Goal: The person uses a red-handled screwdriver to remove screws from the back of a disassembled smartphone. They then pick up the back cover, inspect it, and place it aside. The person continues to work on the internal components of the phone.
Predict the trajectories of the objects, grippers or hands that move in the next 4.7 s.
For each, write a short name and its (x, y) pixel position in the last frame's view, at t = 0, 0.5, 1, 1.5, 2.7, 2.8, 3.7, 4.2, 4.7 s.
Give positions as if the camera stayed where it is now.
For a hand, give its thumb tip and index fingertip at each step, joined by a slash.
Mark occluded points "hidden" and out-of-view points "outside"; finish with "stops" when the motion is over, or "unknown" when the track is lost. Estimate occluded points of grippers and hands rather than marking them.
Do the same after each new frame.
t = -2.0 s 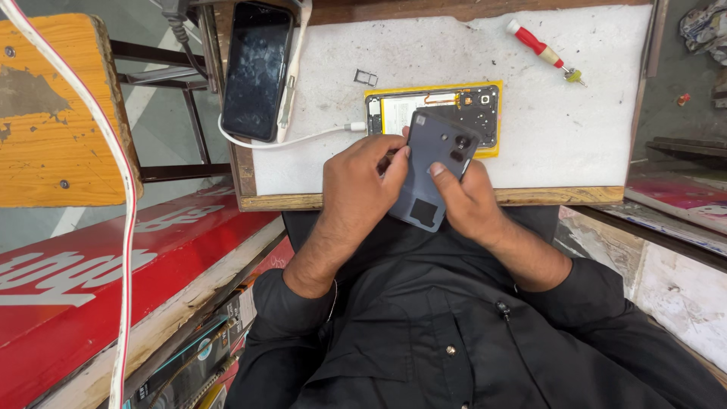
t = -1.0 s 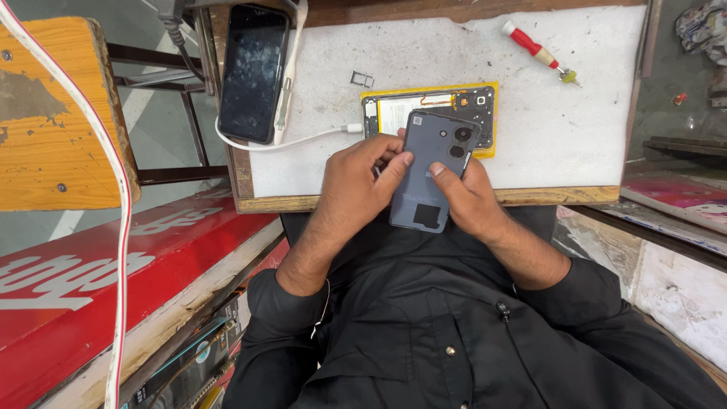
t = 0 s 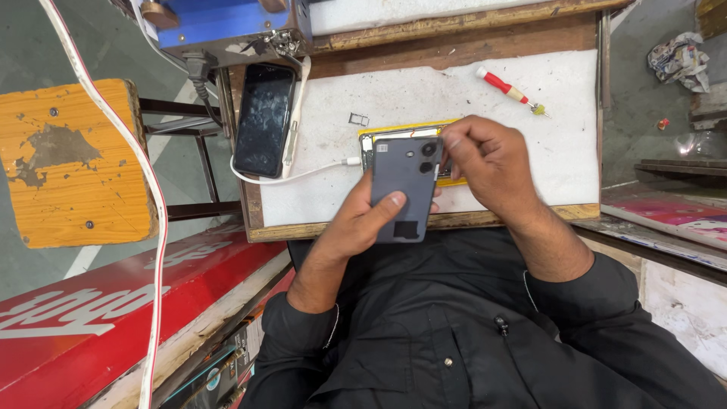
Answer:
gray phone back cover: (403, 190) (293, 96) (301, 99) stops
left hand: (396, 194)/(411, 163) (295, 104)/(278, 62) (347, 115)/(343, 98) (251, 53)/(233, 39) (403, 139)/(400, 132) (401, 139)/(398, 131) stops
right hand: (453, 133)/(443, 141) outside/(591, 394) (473, 223)/(464, 213) (445, 184)/(446, 127) (444, 183)/(443, 132) stops

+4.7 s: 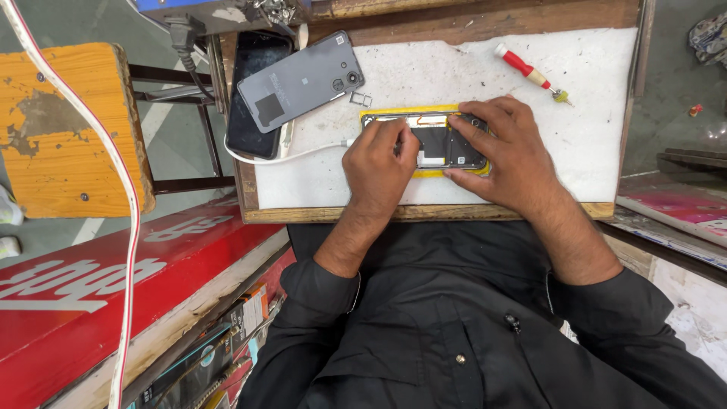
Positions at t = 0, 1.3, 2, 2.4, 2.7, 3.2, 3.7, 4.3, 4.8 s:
left hand: (405, 130)/(403, 123) (406, 129)/(405, 127) (410, 128)/(409, 124) (406, 129)/(404, 125) (403, 129)/(402, 125) (385, 140)/(385, 131) (383, 148)/(384, 134) (366, 159)/(366, 151) (363, 158)/(366, 150)
right hand: (451, 175)/(451, 123) (453, 174)/(453, 122) (454, 175)/(455, 121) (452, 174)/(454, 122) (454, 174)/(454, 122) (455, 175)/(455, 124) (407, 183)/(405, 122) (409, 178)/(397, 123) (405, 197)/(389, 158)

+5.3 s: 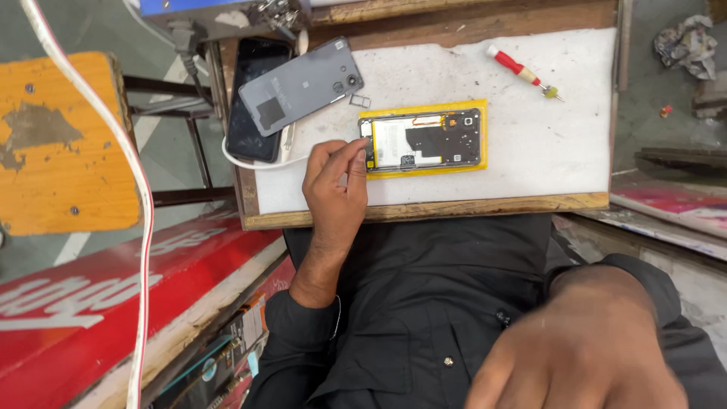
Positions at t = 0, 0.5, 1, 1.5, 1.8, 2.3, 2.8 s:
left hand: (361, 153)/(363, 140) (395, 131)/(393, 123) stops
right hand: outside (409, 210)/(400, 187) (409, 203)/(407, 183) stops

